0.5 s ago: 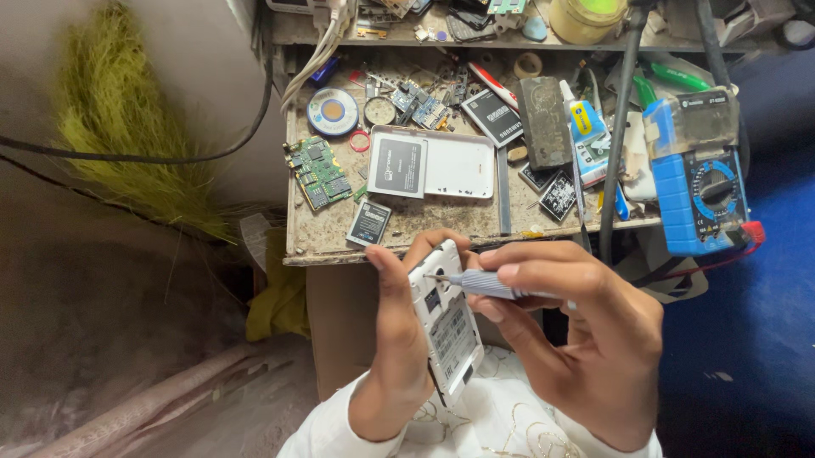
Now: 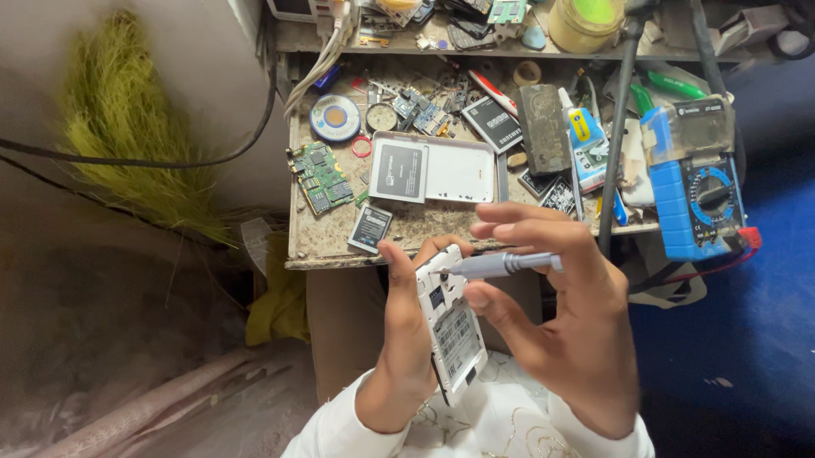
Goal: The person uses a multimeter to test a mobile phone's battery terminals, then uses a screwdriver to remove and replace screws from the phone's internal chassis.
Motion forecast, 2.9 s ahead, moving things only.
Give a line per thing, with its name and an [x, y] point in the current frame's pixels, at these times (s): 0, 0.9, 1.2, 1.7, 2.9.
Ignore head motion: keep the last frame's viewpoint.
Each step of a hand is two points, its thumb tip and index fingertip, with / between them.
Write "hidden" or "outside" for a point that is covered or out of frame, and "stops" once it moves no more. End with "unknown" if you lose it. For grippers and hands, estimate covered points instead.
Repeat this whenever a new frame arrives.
white phone with exposed chassis: [452, 326] [452, 328] [453, 326] [456, 316] [458, 346]
silver precision screwdriver: [500, 265] [499, 266] [498, 261] [489, 263] [483, 323]
left hand: [379, 247]/[465, 252] [377, 246]/[463, 251] [381, 240]/[463, 250] [379, 231]/[468, 239] [383, 268]/[467, 257]
right hand: [473, 287]/[508, 240] [476, 291]/[515, 237] [468, 262]/[514, 226] [462, 262]/[492, 234] [469, 327]/[504, 298]

